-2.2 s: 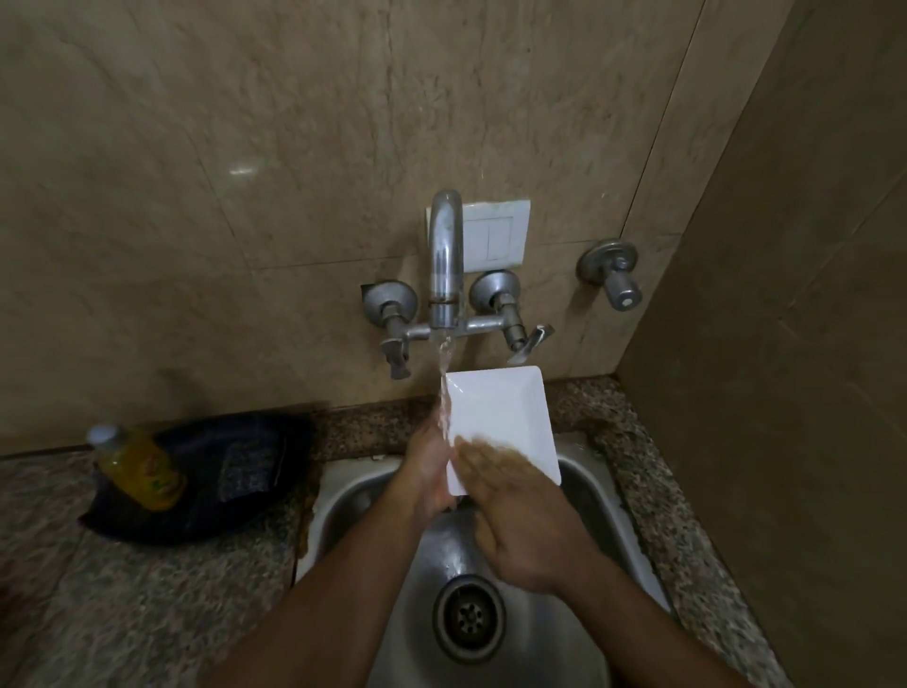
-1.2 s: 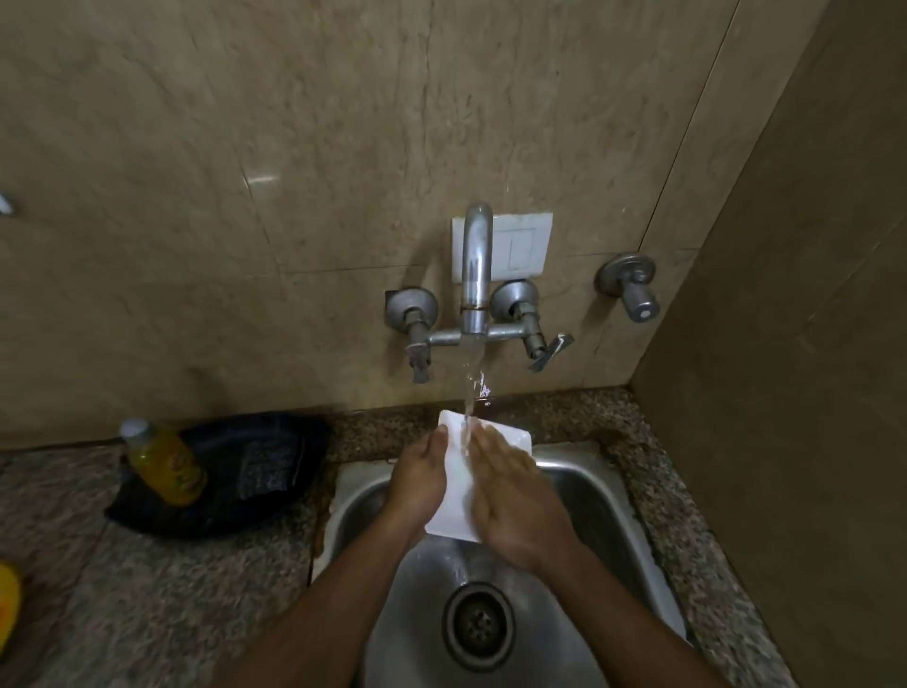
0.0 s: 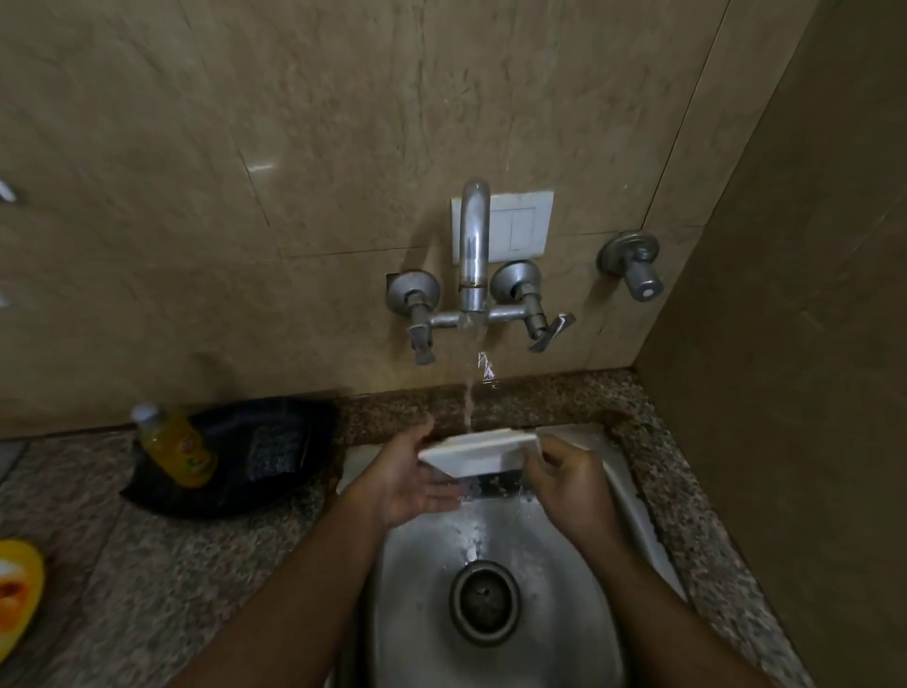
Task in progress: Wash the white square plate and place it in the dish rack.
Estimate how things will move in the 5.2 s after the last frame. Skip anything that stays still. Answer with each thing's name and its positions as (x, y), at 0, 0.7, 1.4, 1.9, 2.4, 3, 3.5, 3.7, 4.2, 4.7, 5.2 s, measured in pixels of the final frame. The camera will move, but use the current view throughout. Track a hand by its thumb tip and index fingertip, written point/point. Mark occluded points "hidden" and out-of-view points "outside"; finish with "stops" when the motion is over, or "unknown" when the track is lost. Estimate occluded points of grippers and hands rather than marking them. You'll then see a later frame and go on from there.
white square plate: (479, 451) (472, 441) (485, 430) (469, 456) (461, 463) (426, 459) (454, 442) (468, 436) (489, 434) (487, 430) (463, 423)
left hand: (433, 418)/(457, 448) (444, 412)/(456, 404) (458, 406)/(465, 394) (442, 439)/(448, 421) (422, 457)/(432, 438) (382, 443)/(396, 432) (422, 421)/(433, 416) (438, 415)/(451, 411) (465, 419)/(480, 409) (457, 409)/(471, 410) (428, 410)/(431, 412)
right hand: (528, 451)/(515, 436) (448, 466)/(459, 406) (463, 467)/(476, 406) (516, 437)/(520, 400) (508, 440)/(502, 408) (481, 441)/(460, 422) (470, 479)/(482, 416) (473, 452)/(492, 393) (473, 475)/(475, 411) (503, 470)/(474, 442) (519, 428)/(502, 421)

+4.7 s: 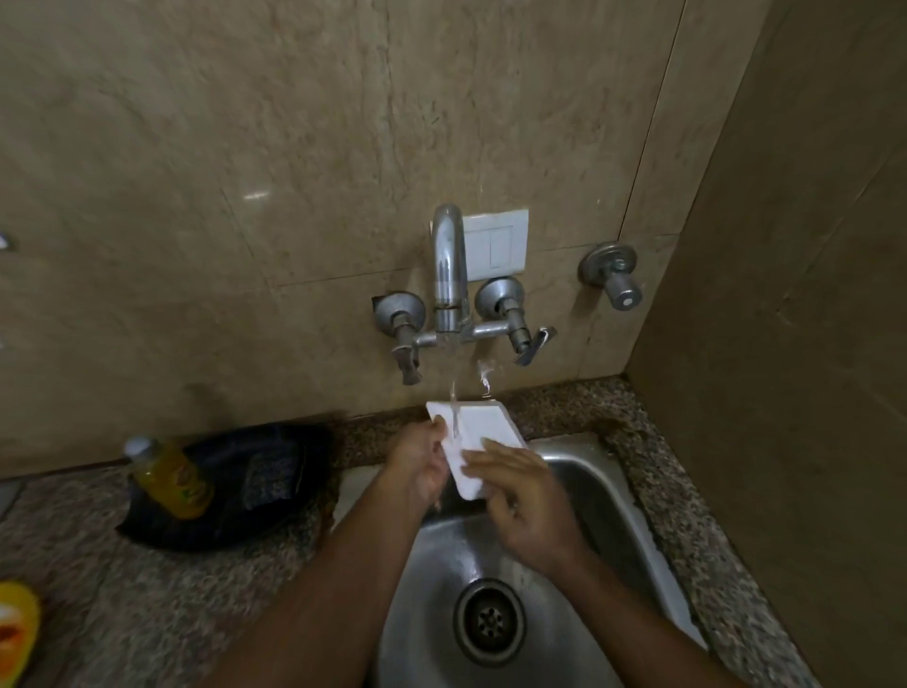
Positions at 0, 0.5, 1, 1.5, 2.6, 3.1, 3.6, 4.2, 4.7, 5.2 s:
white square plate: (478, 445) (454, 440) (461, 445) (464, 455) (459, 477) (450, 478) (437, 483) (440, 521) (447, 489) (432, 511)
left hand: (447, 426)/(461, 427) (419, 428)/(422, 431) (421, 431)/(432, 425) (418, 441)/(450, 462) (423, 501)/(430, 462) (410, 508)/(417, 460) (387, 493)/(392, 463) (385, 524)/(379, 502) (386, 497)/(374, 509) (387, 509)/(363, 552)
right hand: (494, 485)/(464, 458) (509, 442)/(492, 436) (512, 466)/(499, 447) (510, 472)/(504, 464) (515, 350)/(512, 368) (515, 391)/(518, 418) (489, 479)/(482, 460) (488, 521)/(483, 503) (499, 499)/(497, 489) (486, 508)/(483, 491)

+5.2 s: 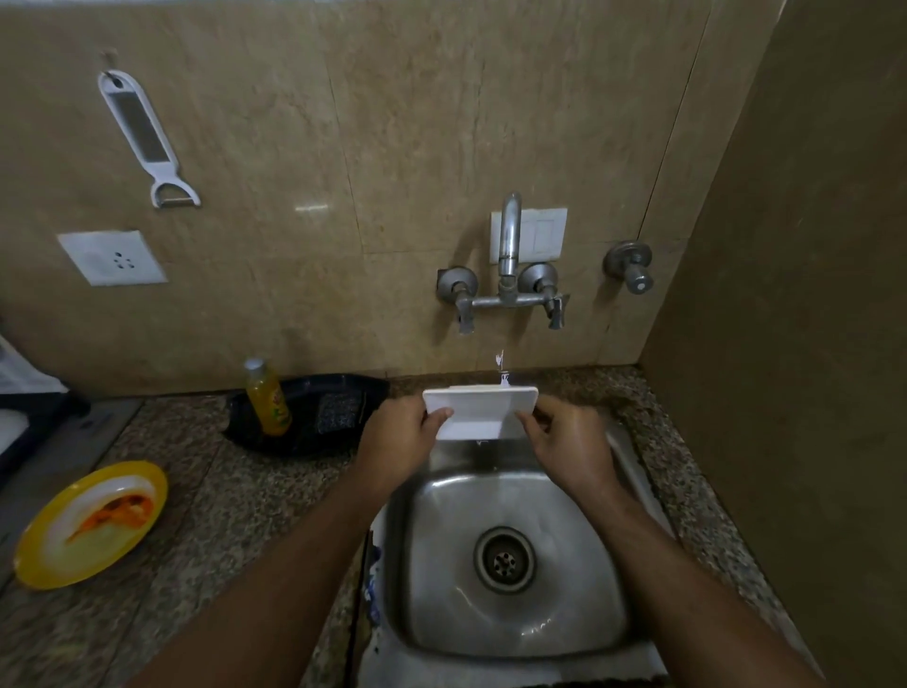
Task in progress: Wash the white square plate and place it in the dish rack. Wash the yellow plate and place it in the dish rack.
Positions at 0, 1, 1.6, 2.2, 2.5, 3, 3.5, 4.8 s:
white square plate: (480, 411) (162, 444) outside outside outside outside outside outside
yellow-rimmed round plate: (92, 523) (92, 523) (92, 523) (92, 523) (92, 523) (92, 523) (92, 523) (123, 520)
left hand: (449, 404)/(430, 433) (127, 450)/(134, 446) outside outside outside outside outside (40, 544)/(51, 544)
right hand: (521, 413)/(518, 404) (206, 430)/(193, 415) outside outside outside outside outside (133, 505)/(122, 507)

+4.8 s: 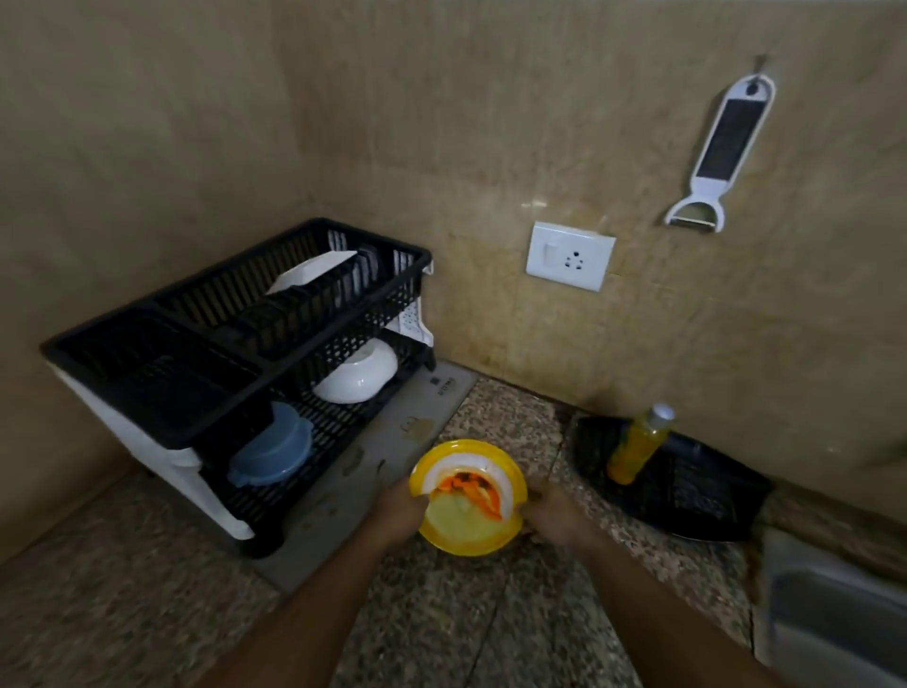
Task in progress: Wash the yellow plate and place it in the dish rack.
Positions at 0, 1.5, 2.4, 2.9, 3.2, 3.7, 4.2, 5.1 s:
yellow-rimmed round plate: (468, 496) outside outside outside outside outside outside outside
left hand: (428, 497)/(434, 500) outside outside outside outside outside outside outside
right hand: (514, 506)/(504, 502) outside outside outside outside outside outside outside

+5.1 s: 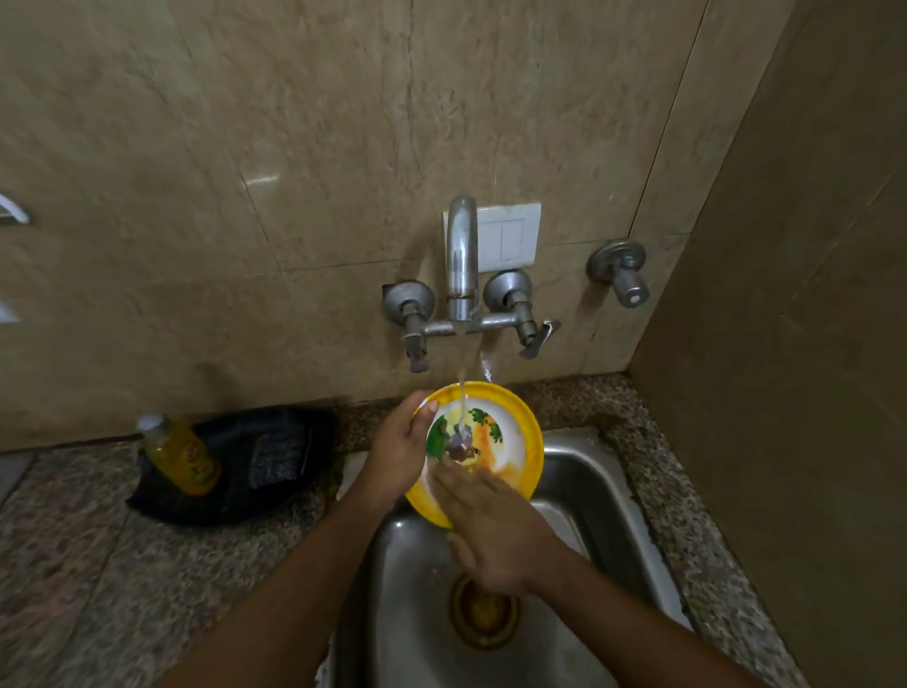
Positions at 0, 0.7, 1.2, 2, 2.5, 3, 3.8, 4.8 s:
yellow-rimmed round plate: (475, 452) (488, 437) (469, 445) (489, 476) (476, 475) (497, 466) (515, 423) (425, 480)
left hand: (434, 402)/(445, 414) (440, 396)/(457, 391) (435, 406)/(447, 398) (433, 420)/(453, 443) (416, 418)/(434, 446) (442, 413)/(460, 427) (456, 386)/(484, 392) (393, 420)/(402, 446)
right hand: (451, 535)/(434, 475) (498, 527)/(473, 483) (507, 467)/(503, 459) (460, 501)/(474, 450) (466, 507)/(474, 469) (450, 495)/(460, 442) (521, 472)/(498, 451) (441, 406)/(436, 429)

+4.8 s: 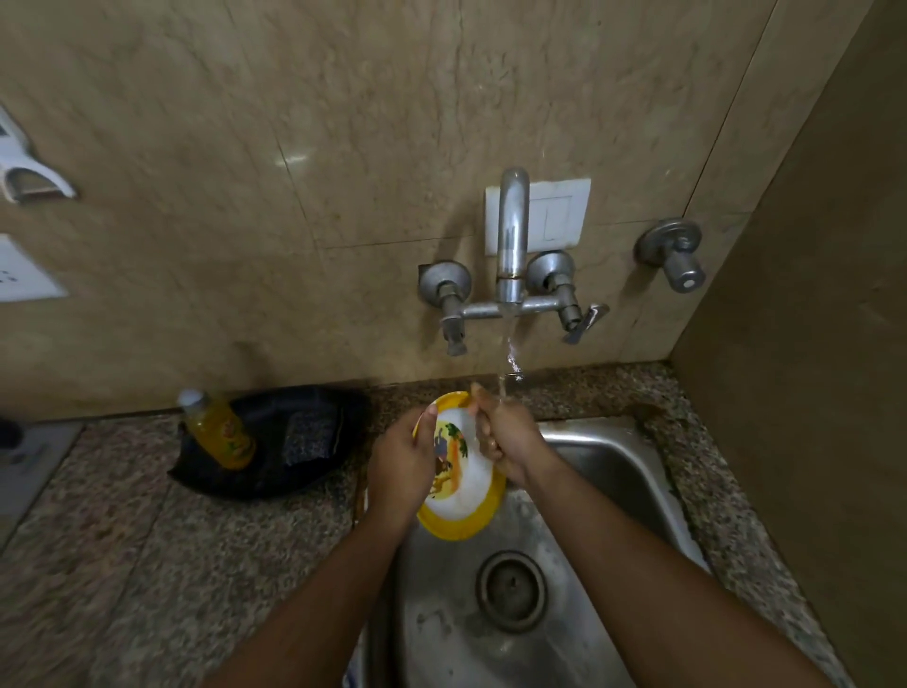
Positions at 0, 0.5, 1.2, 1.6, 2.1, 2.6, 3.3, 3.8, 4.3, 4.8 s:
yellow-rimmed round plate: (459, 465) (484, 450) (516, 456) (509, 466) (532, 471) (541, 445) (531, 431) (523, 432) (516, 422) (539, 412)
left hand: (428, 404)/(436, 431) (434, 390)/(449, 417) (480, 389)/(483, 423) (473, 393)/(467, 433) (488, 405)/(503, 425) (492, 381)/(503, 402) (486, 366)/(500, 389) (481, 383)/(496, 392) (480, 371)/(496, 383) (498, 359)/(515, 378)
right hand: (476, 391)/(471, 415) (480, 454)/(476, 439) (475, 497)/(472, 459) (501, 471)/(502, 439) (491, 489)/(490, 437) (485, 468)/(493, 412) (499, 518)/(483, 433) (482, 509)/(478, 442) (475, 504)/(471, 426) (497, 496)/(492, 405)

